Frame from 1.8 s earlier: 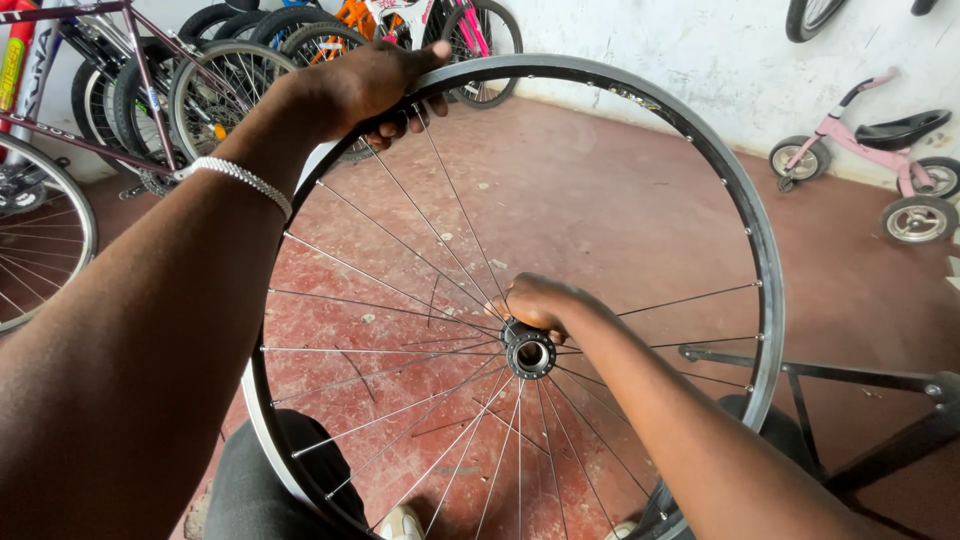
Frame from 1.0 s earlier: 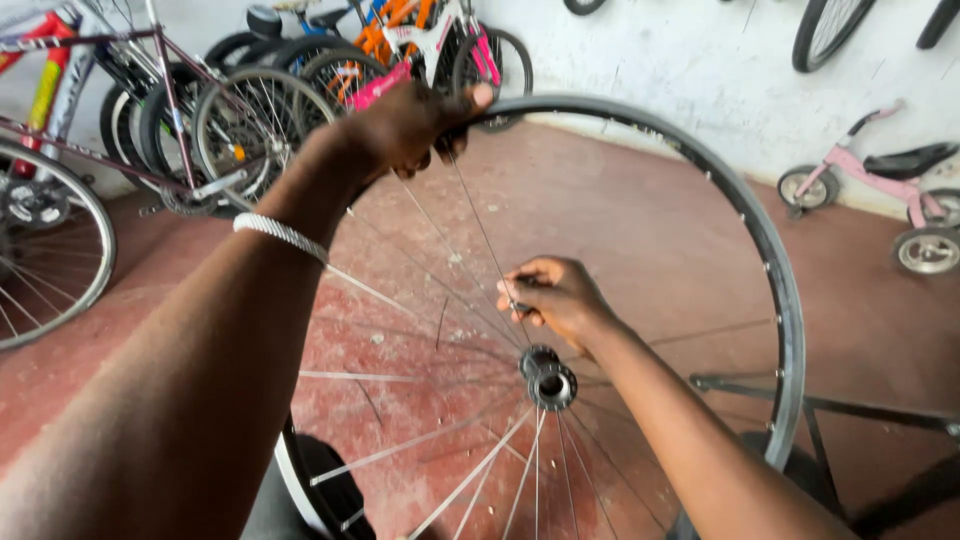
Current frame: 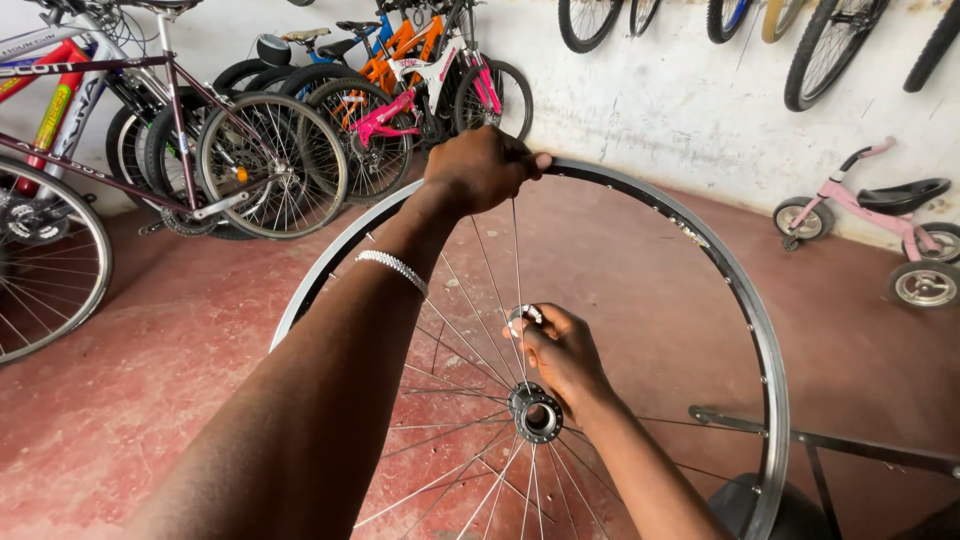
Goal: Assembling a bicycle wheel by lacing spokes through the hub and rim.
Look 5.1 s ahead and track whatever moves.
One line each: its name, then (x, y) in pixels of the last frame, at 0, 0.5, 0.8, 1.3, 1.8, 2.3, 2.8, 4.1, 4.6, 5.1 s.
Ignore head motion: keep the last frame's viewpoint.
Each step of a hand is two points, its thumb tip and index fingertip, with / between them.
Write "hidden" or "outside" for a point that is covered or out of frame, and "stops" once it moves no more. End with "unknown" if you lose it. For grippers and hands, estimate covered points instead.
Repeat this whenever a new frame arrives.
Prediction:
round metal spoke wrench: (525, 318) (520, 328) (519, 335) (519, 341) (517, 338) (513, 336) (522, 332) (523, 196) (528, 219) (522, 208)
thin metal spoke: (518, 278) (515, 284) (516, 285) (516, 284) (516, 284) (515, 284) (515, 282) (518, 296) (525, 320) (526, 318)
left hand: (538, 160)/(534, 180) (536, 161)/(530, 182) (535, 162)/(529, 184) (535, 161)/(530, 182) (533, 161)/(531, 182) (535, 161)/(530, 183) (529, 160)/(528, 183) (530, 179)/(532, 175) (522, 186)/(514, 171) (561, 175)/(513, 158)
right hand: (515, 324)/(511, 316) (518, 327)/(505, 321) (521, 329)/(504, 327) (514, 342)/(496, 319) (517, 334)/(496, 316) (509, 340)/(499, 319) (523, 325)/(501, 315) (509, 207)/(528, 200) (528, 197)/(513, 223) (508, 198)/(516, 208)

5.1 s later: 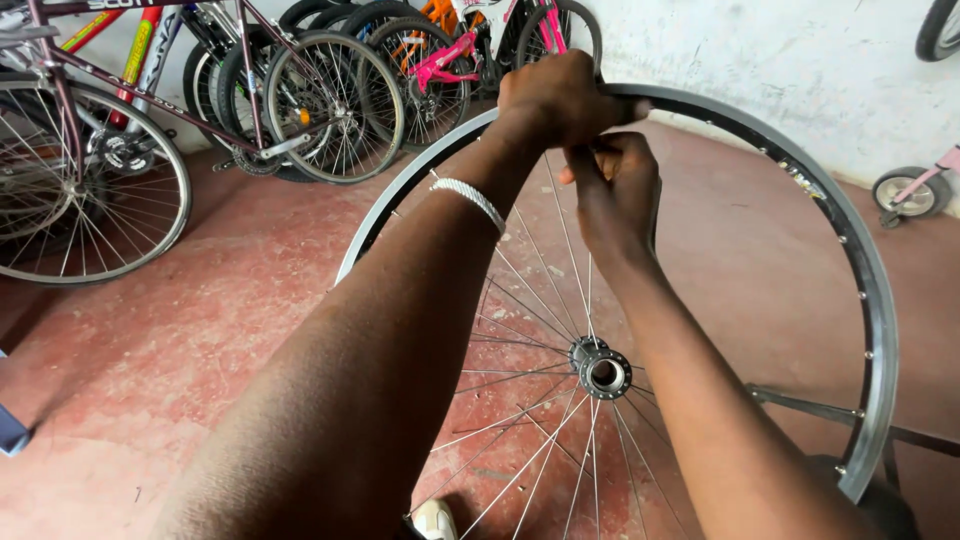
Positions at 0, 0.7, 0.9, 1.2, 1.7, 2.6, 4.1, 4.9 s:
round metal spoke wrench: (592, 152) (585, 132) (588, 133) (590, 133) (596, 126) (590, 135) (591, 131) (599, 114)
thin metal spoke: (590, 270) (587, 261) (588, 262) (590, 258) (592, 267) (592, 259) (591, 245) (593, 232)
left hand: (641, 116)/(585, 97) (593, 127)/(577, 118) (600, 127)/(591, 110) (634, 125)/(582, 87) (647, 52)/(590, 103) (635, 114)/(584, 75) (628, 113)/(574, 85) (586, 113)/(576, 105)
right hand: (579, 139)/(586, 152) (581, 137)/(588, 148) (581, 142)/(586, 154) (581, 149)/(574, 164) (569, 121)/(600, 156) (586, 138)/(571, 154) stops

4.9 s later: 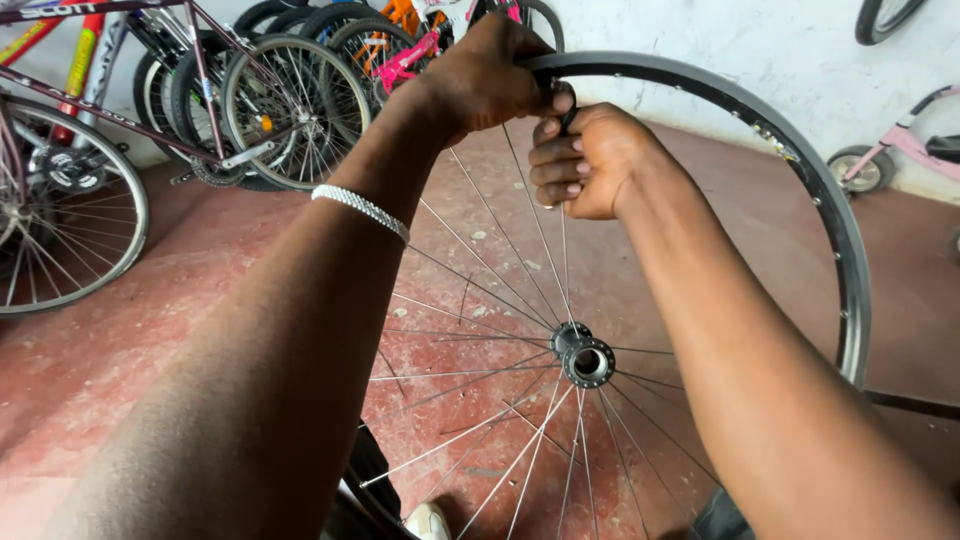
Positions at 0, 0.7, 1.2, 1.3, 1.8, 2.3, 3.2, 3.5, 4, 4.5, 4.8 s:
thin metal spoke: (564, 225) (561, 232) (561, 229) (564, 231) (564, 252) (564, 233) (569, 222) (567, 224) (562, 215) (561, 209) (559, 208)
left hand: (549, 107)/(539, 99) (571, 62)/(539, 81) (572, 90)/(532, 61) (583, 91)/(528, 54) (566, 81)/(537, 78) (575, 82)/(547, 84) (567, 67)/(540, 75) (579, 63)/(541, 92) (560, 43)/(523, 68) (560, 47)/(537, 72) (560, 47)/(544, 68)
right hand: (546, 130)/(559, 131) (537, 107)/(549, 131) (551, 131)/(559, 123) (551, 130)/(544, 127) (524, 117)/(559, 116) (556, 119)/(560, 118) (538, 114)/(567, 103) (568, 100)/(549, 126) (620, 61)/(532, 117) (567, 94)/(543, 113) (598, 65)/(538, 113)

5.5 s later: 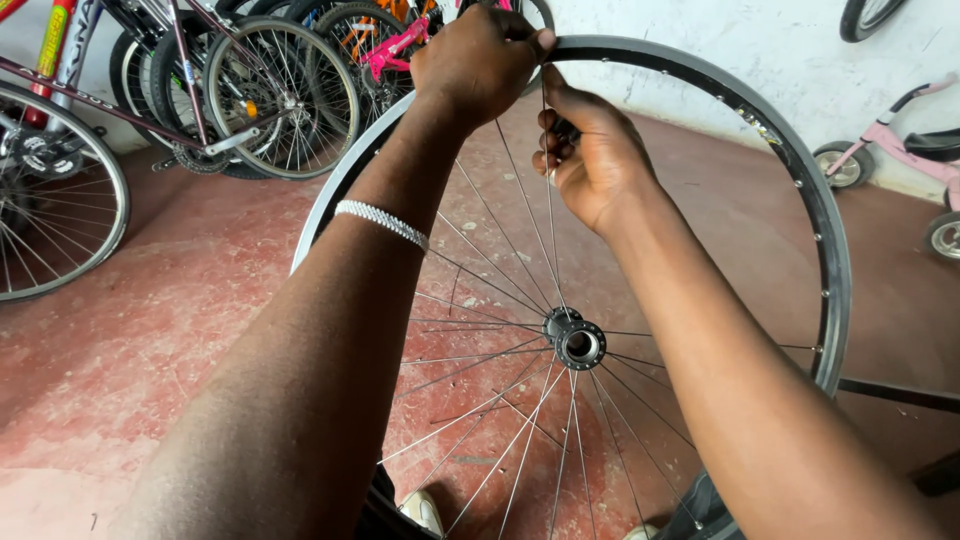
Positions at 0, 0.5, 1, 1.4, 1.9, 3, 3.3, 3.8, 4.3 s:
round metal spoke wrench: (562, 135) (555, 126) (615, 135) (609, 121) (617, 122) hidden hidden hidden hidden
thin metal spoke: (550, 197) (553, 202) (585, 205) (586, 198) (586, 195) (574, 231) (575, 225) (578, 208) (576, 232)
left hand: (551, 36)/(530, 52) (545, 43)/(536, 42) (625, 46)/(621, 49) (625, 38)/(618, 44) (613, 45)/(614, 48) (617, 39)/(601, 49) (615, 38)/(587, 47) (616, 42)/(593, 50) (617, 40)/(593, 56)
right hand: (546, 80)/(553, 93) (531, 78)/(540, 73) (612, 69)/(621, 85) (606, 78)/(612, 65) (616, 66)/(614, 69) (607, 75)/(610, 74) (602, 81)/(621, 80) (622, 85)/(594, 82) (603, 89)/(607, 73)

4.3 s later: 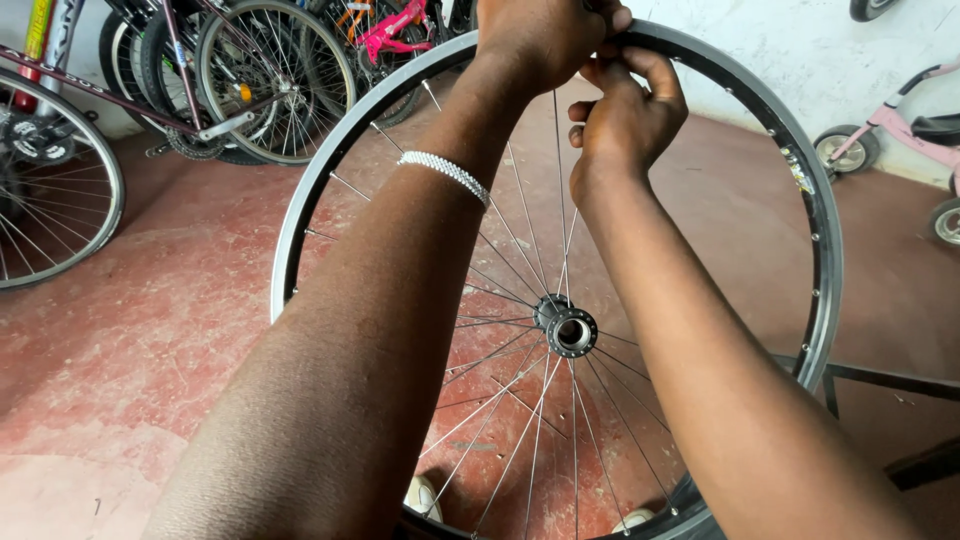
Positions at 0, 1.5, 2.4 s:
round metal spoke wrench: hidden (708, 235) (639, 290)
thin metal spoke: (574, 216) (639, 219) (612, 300)
left hand: (620, 14)/(594, 32) (581, 51)/(601, 61) (597, 52)/(601, 58)
right hand: (604, 67)/(609, 49) (661, 197)/(647, 194) (596, 305)/(570, 280)

